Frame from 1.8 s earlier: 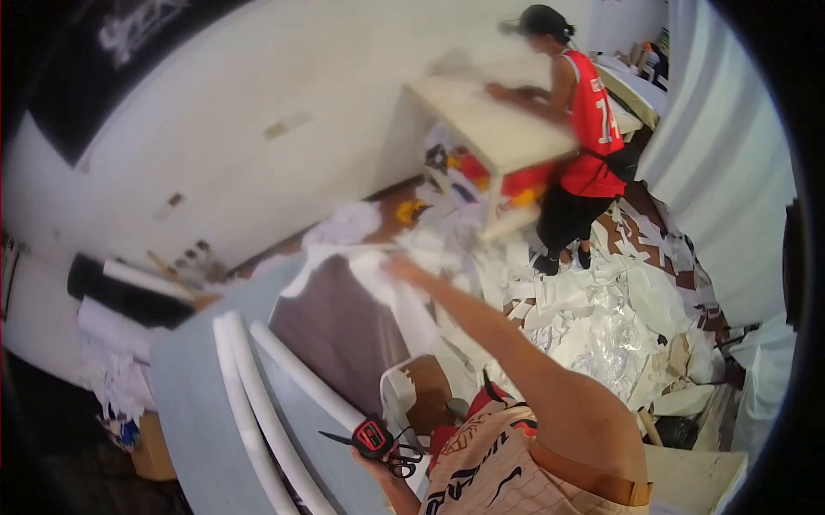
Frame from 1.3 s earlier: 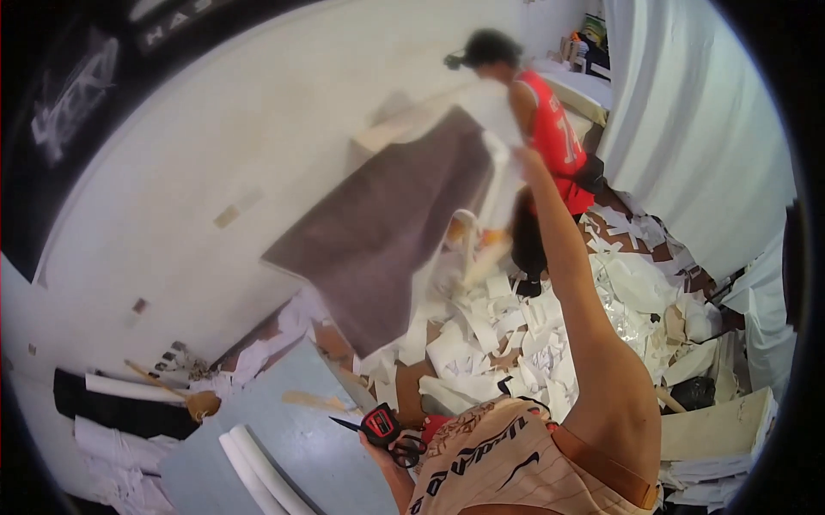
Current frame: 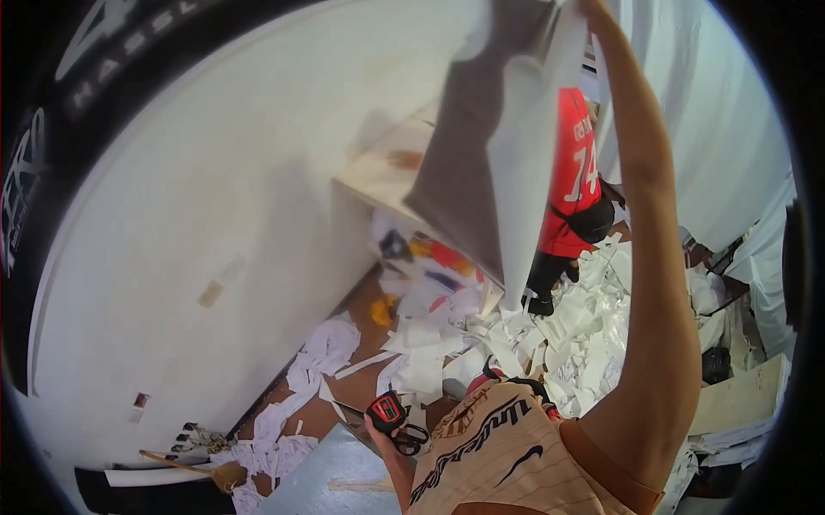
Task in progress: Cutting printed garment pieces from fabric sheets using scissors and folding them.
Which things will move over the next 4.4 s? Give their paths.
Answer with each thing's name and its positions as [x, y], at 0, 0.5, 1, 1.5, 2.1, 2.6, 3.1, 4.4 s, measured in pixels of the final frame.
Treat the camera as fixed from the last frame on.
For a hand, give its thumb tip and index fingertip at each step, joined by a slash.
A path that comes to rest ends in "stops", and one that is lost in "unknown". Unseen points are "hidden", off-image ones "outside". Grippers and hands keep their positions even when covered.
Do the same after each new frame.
black scissors: [397, 434] [401, 458] [403, 461] [409, 445] [413, 401] [465, 470] outside hidden
red and black tape measure: [385, 411] [393, 437] [393, 441] [388, 427] [396, 388] [433, 449] [492, 513] hidden
cut brown printed garment panel: [492, 152] [569, 135] [503, 225] [479, 202] [465, 146] stops
left hand: [362, 416]/[385, 401] [368, 441]/[391, 426] [372, 436]/[401, 429] [365, 426]/[386, 416] [373, 388]/[399, 372] [414, 466]/[444, 447] outside/[495, 514] unknown
right hand: [557, 6]/[563, 10] [675, 141]/[672, 141] [524, 284]/[526, 281] [446, 230]/[445, 231] [410, 351]/[407, 352] [484, 482]/[483, 466] outside unknown

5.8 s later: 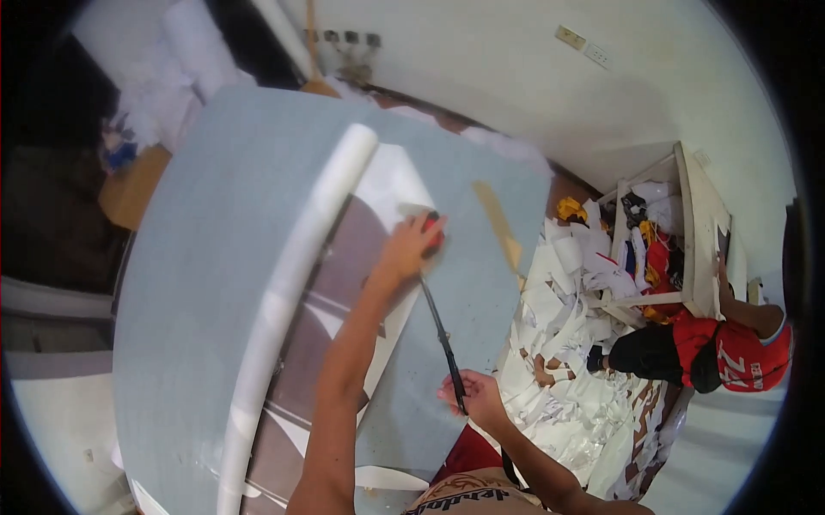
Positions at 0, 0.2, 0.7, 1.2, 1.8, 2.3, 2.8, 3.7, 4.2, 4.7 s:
black scissors: [446, 348] [454, 344] [456, 369] outside outside [219, 486] [151, 448] [322, 497] outside [179, 446]
red and black tape measure: [429, 233] [443, 209] [447, 221] stops
roll of printed jersey pattern sheet: [316, 303] [334, 284] [446, 308] outside outside outside outside outside [227, 507] outside
left hand: [429, 257]/[443, 218] [443, 229]/[455, 191] [414, 309]/[392, 284] [335, 498]/[312, 485] outside outside outside outside stops
right hand: [438, 392]/[443, 385] [451, 390]/[452, 382] [447, 408]/[453, 407] outside outside [245, 495]/[233, 484] [173, 467]/[173, 460] [308, 498]/[323, 501] outside [193, 456]/[193, 452]

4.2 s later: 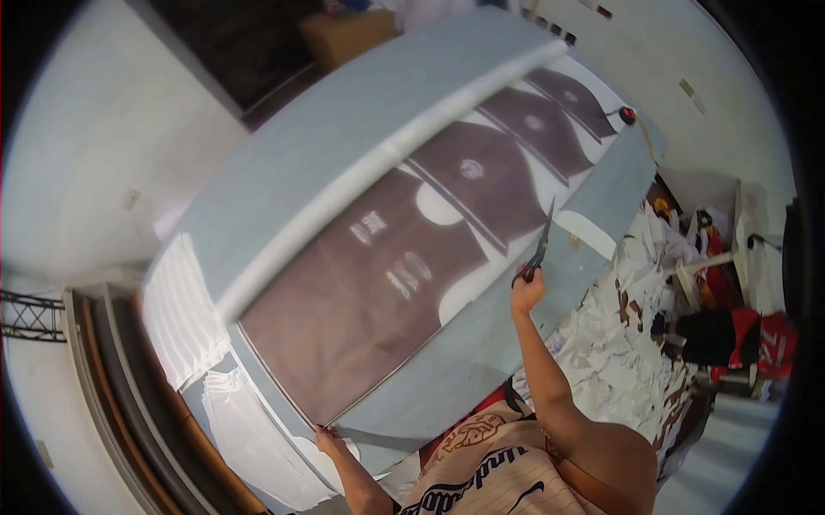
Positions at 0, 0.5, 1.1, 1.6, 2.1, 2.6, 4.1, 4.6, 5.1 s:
black scissors: [541, 247] [376, 149] [477, 156] [608, 204] [614, 152] [615, 156] [636, 93] [650, 109] [664, 137]
red and black tape measure: [628, 116] [628, 116] [628, 116] [628, 116] [628, 116] [628, 116] [621, 99] [636, 116] [642, 120]
roll of printed jersey pattern sheet: [432, 206] [420, 201] [427, 200] [443, 184] [479, 143] [480, 142] [540, 111] [539, 119] [503, 161]
left hand: [313, 421]/[320, 423] [324, 421]/[330, 418] [344, 402]/[353, 405] [413, 336]/[420, 337] [444, 325]/[454, 325] [446, 321]/[458, 321] [495, 271]/[505, 274] [504, 270]/[513, 270] [518, 274]/[510, 277]
right hand: [521, 264]/[524, 267] [388, 165]/[395, 158] [473, 174]/[483, 173] [590, 208]/[596, 217] [599, 154]/[605, 165] [600, 162]/[601, 168] [626, 95]/[632, 103] [641, 113]/[647, 119] [665, 138]/[663, 137]

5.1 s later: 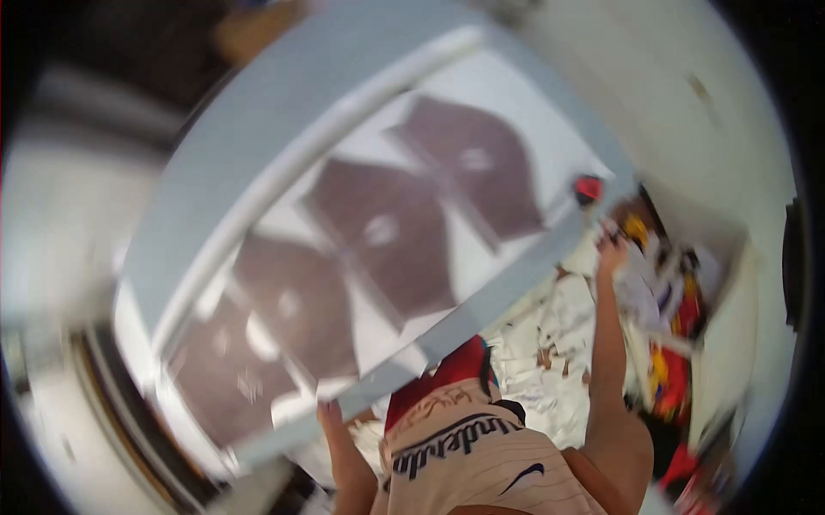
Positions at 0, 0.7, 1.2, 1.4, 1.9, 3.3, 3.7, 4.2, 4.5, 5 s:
black scissors: [607, 229] [362, 432] [339, 424] [336, 421] [332, 417] [303, 384] [283, 371] [264, 344] [252, 330] [234, 306]
roll of printed jersey pattern sheet: [355, 245] [265, 336] [263, 343] [264, 345] [261, 340] [269, 336] [265, 330] [252, 326] [247, 323] [241, 316]
left hand: [332, 394]/[330, 390] [306, 400]/[314, 403] [313, 396]/[318, 403] [314, 397]/[319, 401] [312, 397]/[316, 405] stops
right hand: [609, 231]/[606, 228] [371, 444]/[384, 447] [340, 436]/[353, 437] [339, 433]/[347, 436] [334, 431]/[343, 432] [302, 397]/[316, 401] [280, 380]/[297, 387] [261, 356]/[278, 362] [250, 341]/[266, 347] [231, 317]/[249, 322]

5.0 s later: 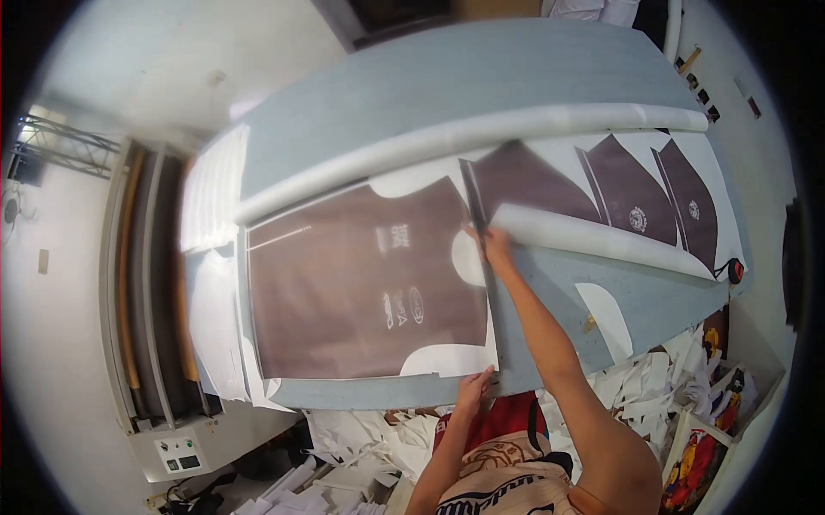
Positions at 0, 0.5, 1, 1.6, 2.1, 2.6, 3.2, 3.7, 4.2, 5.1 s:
black scissors: [478, 219] [507, 273] [548, 355] [537, 357] [522, 352] [483, 346] [448, 331] [432, 325] [514, 331] [487, 401]
roll of printed jersey pattern sheet: [458, 238] [467, 249] [465, 252] [471, 248] [451, 253] [431, 263] [412, 269] [403, 266] [414, 248] [417, 278]
left hand: [490, 367]/[489, 378] [492, 359]/[490, 370] [490, 356]/[502, 365] [494, 354]/[501, 355] [495, 357]/[504, 360] [493, 359]/[502, 360] [495, 359]/[503, 360] [497, 358]/[504, 360] [425, 371]/[454, 359] [480, 347]/[483, 351]
right hand: [464, 229]/[481, 247] [512, 299]/[520, 309] [560, 371]/[579, 367] [552, 369]/[564, 367] [538, 364]/[549, 360] [496, 354]/[510, 346] [467, 332]/[475, 315] [445, 329]/[443, 306] [534, 356]/[546, 352] [472, 423]/[480, 429]

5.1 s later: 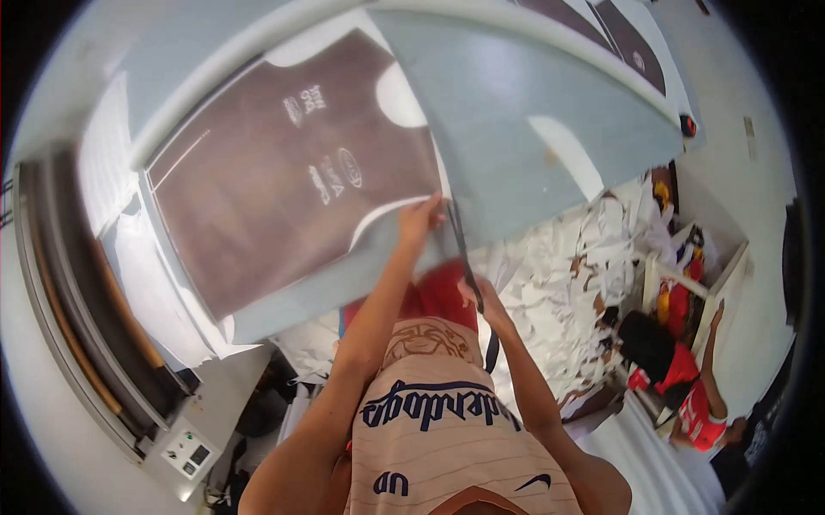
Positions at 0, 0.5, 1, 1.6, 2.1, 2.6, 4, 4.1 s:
black scissors: [463, 255] [451, 247] [451, 240] [448, 234] [447, 228] [450, 223] [477, 187] [471, 156]
roll of printed jersey pattern sheet: [342, 135] [342, 138] [339, 139] [339, 136] [335, 135] [344, 131] [343, 114] [343, 114]
right hand: [456, 284]/[465, 289] [441, 270]/[450, 279] [442, 264]/[444, 267] [439, 263]/[447, 271] [441, 250]/[447, 264] [438, 241]/[447, 250] [475, 209]/[483, 227] [472, 179]/[482, 198]

